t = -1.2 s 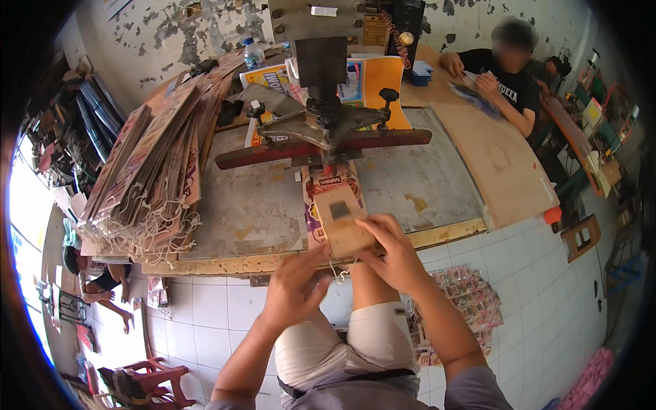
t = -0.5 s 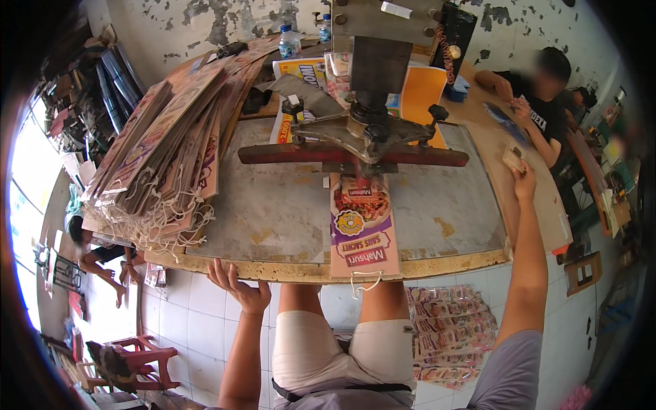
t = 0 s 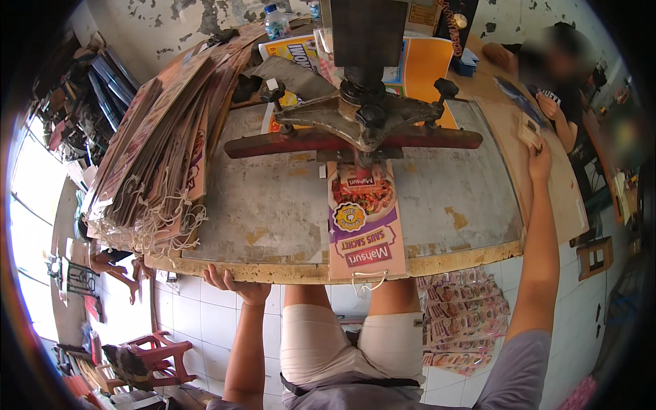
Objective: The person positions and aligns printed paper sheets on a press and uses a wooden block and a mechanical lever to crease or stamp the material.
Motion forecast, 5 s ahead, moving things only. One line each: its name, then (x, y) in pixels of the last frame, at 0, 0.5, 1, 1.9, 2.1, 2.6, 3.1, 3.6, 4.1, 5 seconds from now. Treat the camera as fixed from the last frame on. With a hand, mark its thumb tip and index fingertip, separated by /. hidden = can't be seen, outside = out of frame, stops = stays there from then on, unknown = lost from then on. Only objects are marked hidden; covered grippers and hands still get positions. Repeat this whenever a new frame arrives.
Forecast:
left hand: (267, 268)/(226, 269) (264, 263)/(231, 260) (262, 266)/(233, 258) (263, 265)/(233, 259) (262, 265)/(233, 259) (262, 264)/(233, 259) (262, 265)/(233, 259) (261, 265)/(233, 260) (264, 265)/(232, 259) (263, 266)/(237, 257)
right hand: (531, 143)/(540, 136) (530, 160)/(541, 151) (519, 209)/(525, 201) (519, 211)/(521, 204) (520, 211)/(521, 205) (520, 211)/(521, 205) (520, 211)/(520, 206) (520, 211)/(520, 205) (520, 211)/(521, 206) (365, 282)/(378, 245)

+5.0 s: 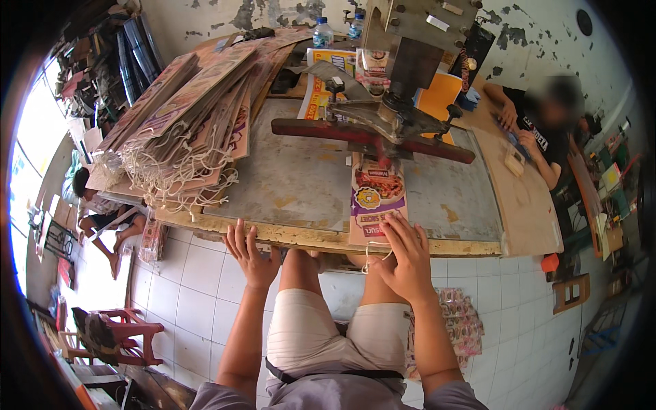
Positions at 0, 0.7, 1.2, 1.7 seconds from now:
pink printed Mahsuri sheet with string loop: (377, 195) (379, 183) (422, 188) (485, 248)
left hand: (271, 243)/(252, 226) (273, 241)/(257, 224) (270, 241)/(255, 224) (314, 367)/(308, 366)
right hand: (371, 258)/(386, 226) (367, 254)/(380, 211) (444, 259)/(443, 224) (542, 324)/(549, 304)

